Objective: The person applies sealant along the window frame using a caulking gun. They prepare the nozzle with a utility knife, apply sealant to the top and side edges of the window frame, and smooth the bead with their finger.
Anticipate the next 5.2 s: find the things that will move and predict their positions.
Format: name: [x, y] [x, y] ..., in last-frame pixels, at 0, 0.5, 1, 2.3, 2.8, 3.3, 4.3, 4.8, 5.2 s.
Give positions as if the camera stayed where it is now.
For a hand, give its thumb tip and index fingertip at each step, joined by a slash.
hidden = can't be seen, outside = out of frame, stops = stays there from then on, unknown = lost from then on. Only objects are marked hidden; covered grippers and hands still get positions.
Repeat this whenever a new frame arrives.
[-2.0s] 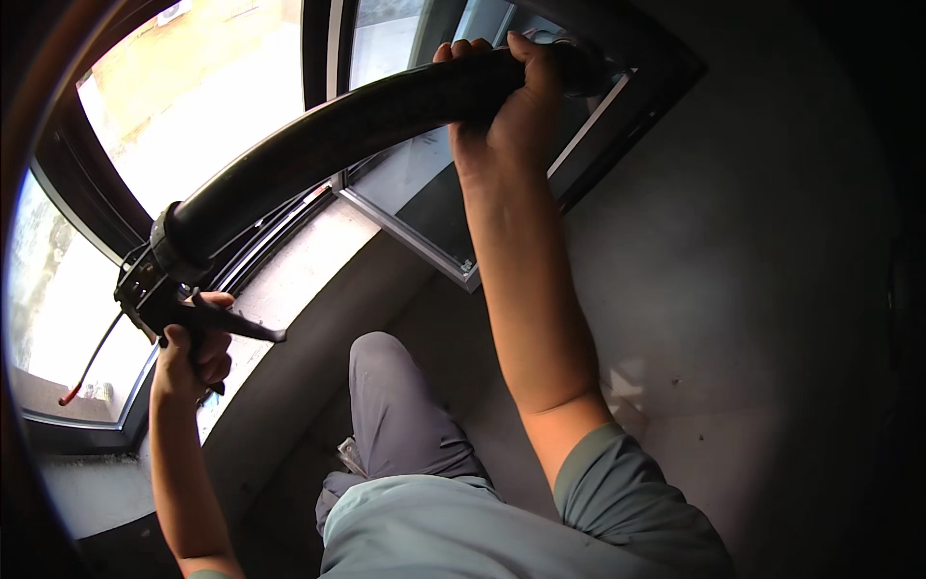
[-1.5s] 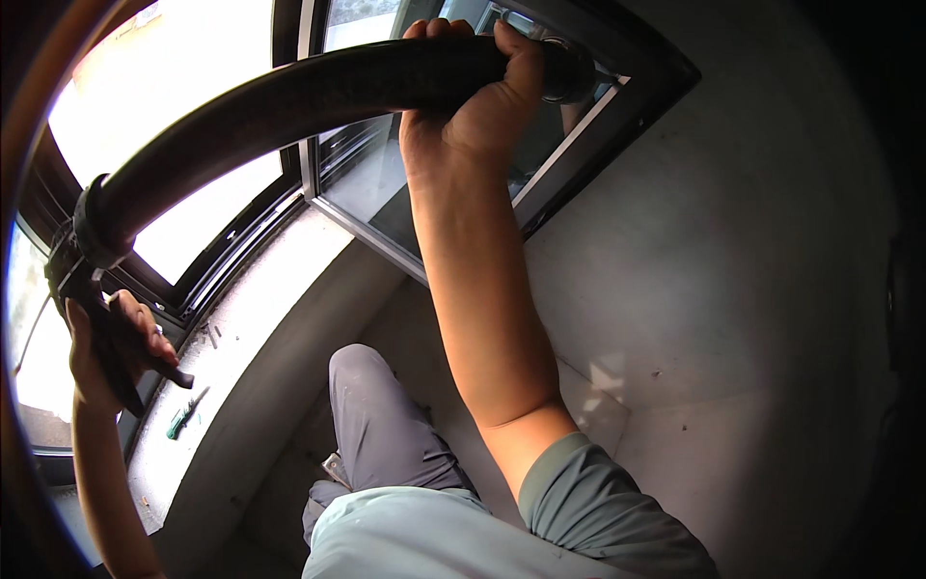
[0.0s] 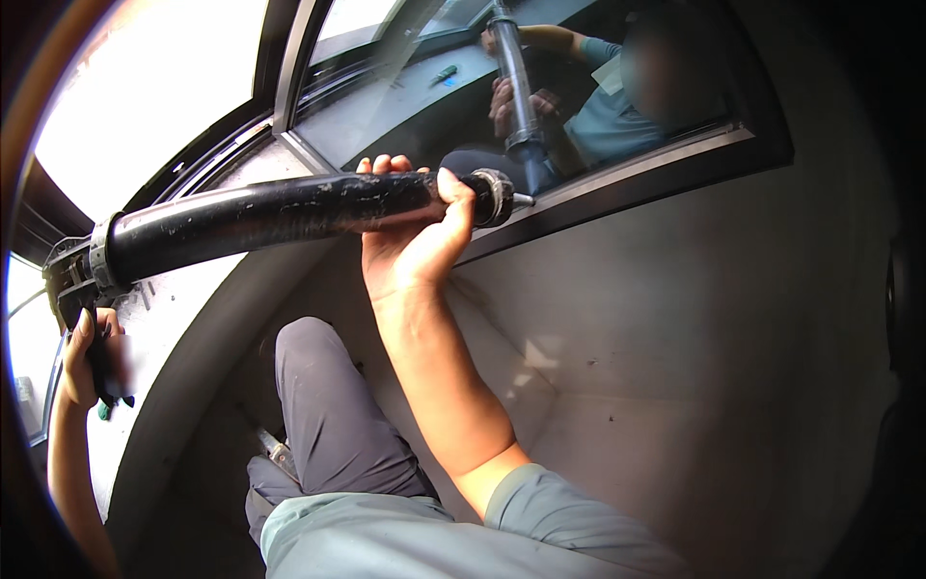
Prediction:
black caulking gun: [258, 214] [264, 232] [266, 252] [264, 241] [261, 218] [218, 251] [138, 537] [129, 550] [136, 535]
dark-framed window sash: [514, 87] [514, 87] [514, 87] [514, 87] [514, 87] [514, 87] outside [448, 66] [454, 59]
left hand: [81, 309]/[108, 347] [109, 304]/[125, 333] [131, 313]/[142, 341] [73, 284]/[120, 298] [74, 236]/[130, 249] [89, 378]/[84, 362] outside outside [141, 571]/outside
right hand: [452, 171]/[425, 172] [411, 198]/[385, 197] [389, 219]/[370, 220] [395, 220]/[361, 220] [395, 217]/[361, 212] [465, 248]/[458, 254] [459, 232]/[490, 185] [513, 192]/[488, 204] [559, 184]/[521, 178]

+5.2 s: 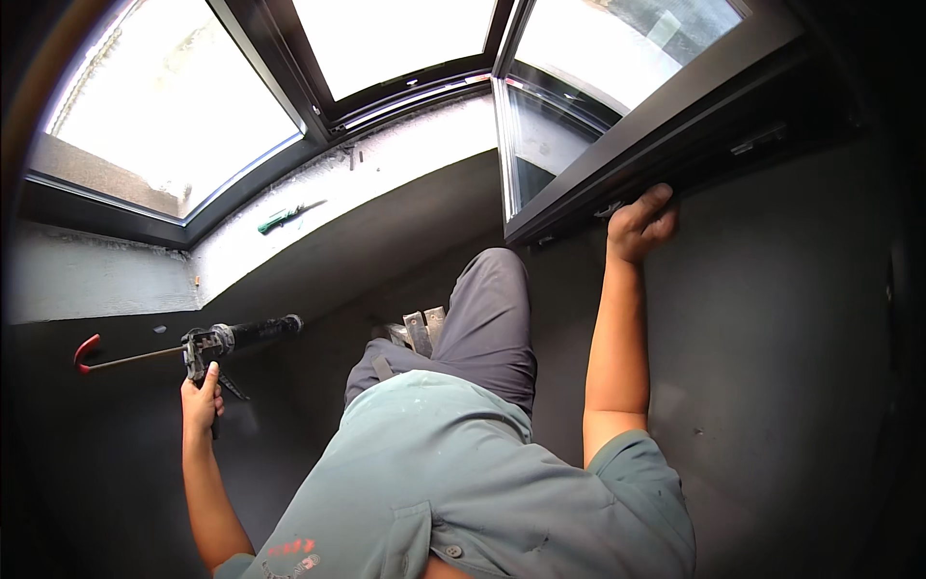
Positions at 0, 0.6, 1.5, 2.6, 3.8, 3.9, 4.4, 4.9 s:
black caulking gun: [234, 337] [241, 357] [257, 404] [256, 398] [296, 299] [298, 300] [300, 311] [271, 372]
dark-framed window sash: [615, 94] [533, 45] outside [390, 15] stops
left hand: [215, 364]/[211, 381] [228, 380]/[225, 395] [251, 421]/[251, 433] [269, 436]/[261, 431] [243, 425]/[265, 427] [268, 428]/[275, 438] [314, 351]/[282, 324] [284, 403]/[271, 396]
right hand: [661, 188]/[643, 182] [524, 107]/[541, 90] [307, 76]/[326, 61] [464, 196]/[481, 192] [306, 247]/[298, 250] [301, 262]/[300, 254] [286, 327]/[278, 302] [326, 271]/[329, 259]

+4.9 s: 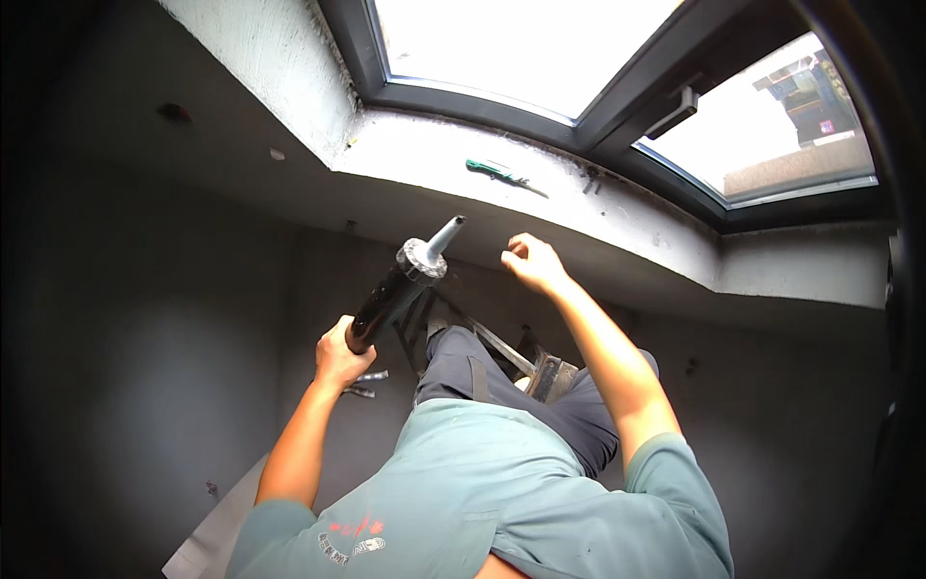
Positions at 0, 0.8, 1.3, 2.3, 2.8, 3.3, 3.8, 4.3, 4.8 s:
black caulking gun: [379, 307] [381, 308] [385, 302] [388, 288] [397, 265] [397, 286] [404, 284] [415, 279] [396, 298]
green utility knife: [503, 175] [562, 175] [585, 211] [553, 227] [616, 295] [652, 354] [651, 338] [664, 362] [688, 356]
small blue plastic scraper: [492, 179] [492, 179] [498, 192] [513, 223] [539, 250] [574, 286] [575, 269] [601, 270] [619, 299]
left hand: [369, 346]/[359, 329] [374, 350]/[364, 336] [374, 339]/[366, 323] [373, 329]/[365, 311] [364, 300]/[359, 278] [369, 318]/[361, 295] [370, 320]/[364, 298] [375, 313]/[372, 290] [322, 355]/[341, 338]
right hand: [505, 258]/[513, 246] [557, 167]/[576, 169] [571, 223]/[576, 227] [522, 233]/[521, 231] [560, 277]/[539, 244] [573, 317]/[557, 275] [554, 297]/[555, 267] [577, 292]/[586, 277] [602, 308]/[592, 264]

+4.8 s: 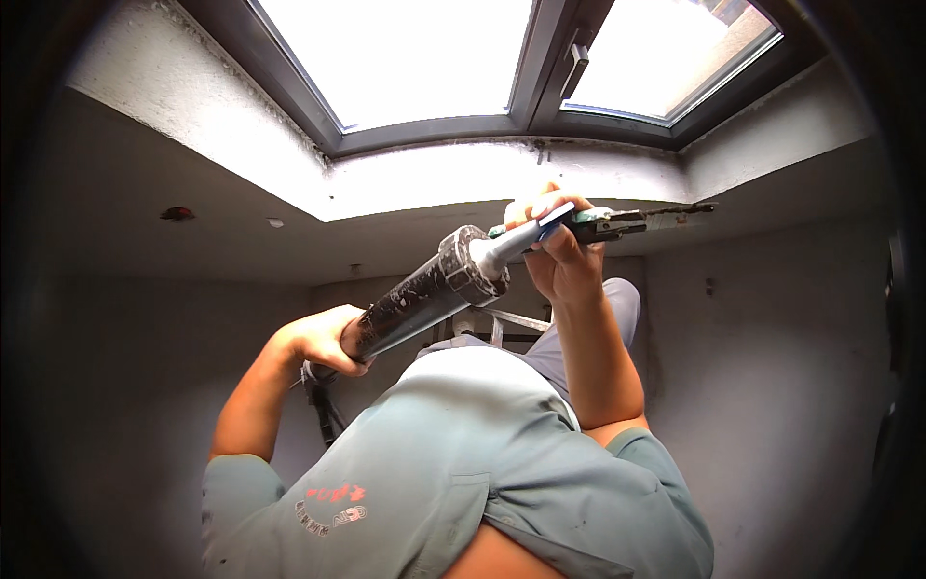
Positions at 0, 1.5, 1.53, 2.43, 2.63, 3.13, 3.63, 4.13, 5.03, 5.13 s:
black caulking gun: [408, 308] [379, 290] [381, 292] [386, 302] [385, 302] [380, 315] [371, 344] [365, 344] [373, 327] [373, 325]
green utility knife: [605, 224] [539, 182] [538, 184] [508, 190] [516, 194] [510, 180] [513, 179] [523, 177] [543, 176] [545, 178]
small blue plastic scraper: [554, 219] [500, 178] [501, 180] [476, 189] [482, 197] [488, 193] [498, 190] [507, 193] stops
left hand: [361, 373]/[372, 356] [357, 340]/[344, 323] [359, 342]/[346, 326] [369, 358]/[356, 342] [371, 359]/[357, 343] [373, 370]/[358, 359] [373, 391]/[358, 385] [374, 388]/[360, 382] [372, 375]/[358, 367] [374, 373]/[360, 364]
right hand: [553, 237]/[537, 213] [508, 189]/[515, 198] [507, 190]/[512, 198] [487, 203]/[485, 197] [495, 207]/[492, 204] [493, 195]/[501, 196] [492, 191]/[505, 190] [504, 191]/[523, 194] [523, 187]/[527, 190] [522, 192]/[524, 193]

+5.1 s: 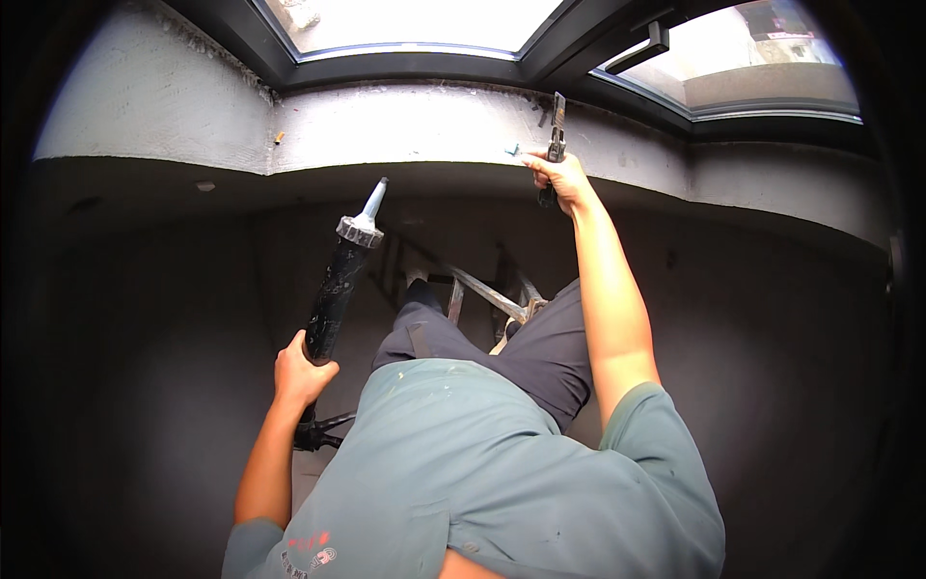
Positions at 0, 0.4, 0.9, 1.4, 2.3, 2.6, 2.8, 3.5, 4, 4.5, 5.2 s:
black caulking gun: [330, 304] [336, 287] [341, 287] [384, 396] [342, 370] [343, 380] [345, 388] [336, 376] [439, 454] [434, 454] [343, 446]
green utility knife: [556, 149] [552, 217] [584, 338] [547, 384] [548, 429] [501, 472] [546, 495] [627, 409] [597, 387] [541, 354] [420, 338]
left hand: [330, 363]/[314, 350] [333, 342]/[320, 319] [302, 368]/[324, 325] [351, 426]/[397, 379] [349, 419]/[367, 367] [364, 427]/[365, 365] [361, 429]/[352, 376] [346, 422]/[364, 357] [441, 512]/[481, 401] [430, 522]/[478, 408] [359, 484]/[383, 393]
right hand: [525, 161]/[526, 161] [519, 221]/[514, 226] [510, 342]/[512, 297] [424, 420]/[455, 325] [536, 467]/[563, 408] [492, 500]/[526, 446] [550, 523]/[538, 449] [667, 418]/[638, 374] [639, 386]/[612, 359] [599, 350]/[550, 306] [531, 249]/[525, 205]

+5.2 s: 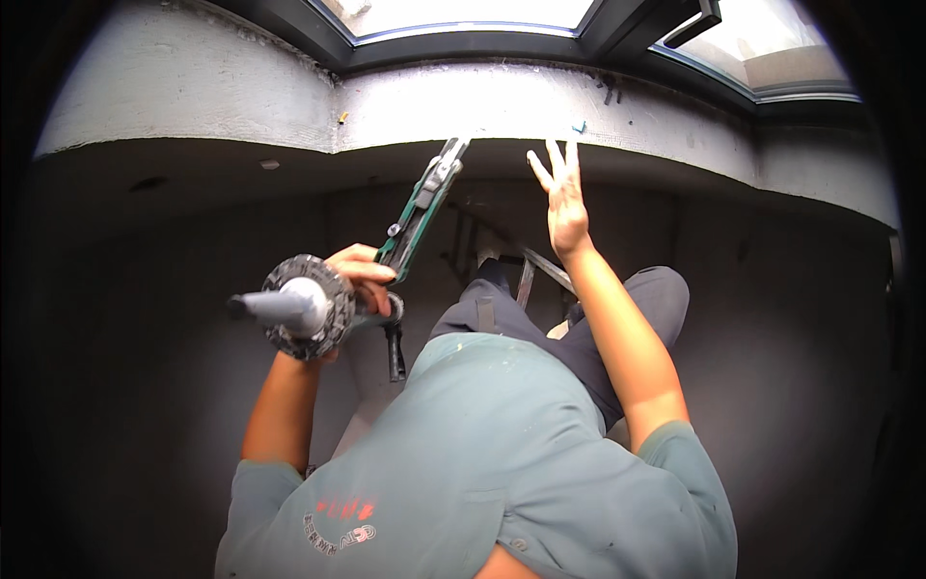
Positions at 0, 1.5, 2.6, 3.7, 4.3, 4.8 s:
black caulking gun: [330, 307] [312, 317] [306, 326] [324, 316] [329, 310] [335, 300]
green utility knife: [420, 210] [387, 224] [404, 228] [530, 168] [529, 156] [577, 168]
left hand: [330, 343]/[388, 275] [299, 346]/[353, 299] [317, 310]/[364, 307] [314, 345]/[368, 285] [319, 333]/[367, 295] [326, 332]/[371, 281]
right hand: [566, 173]/[566, 142] [543, 183]/[506, 167] [543, 230]/[543, 217] [543, 156]/[535, 172] [547, 145]/[529, 156] [596, 162]/[572, 168]

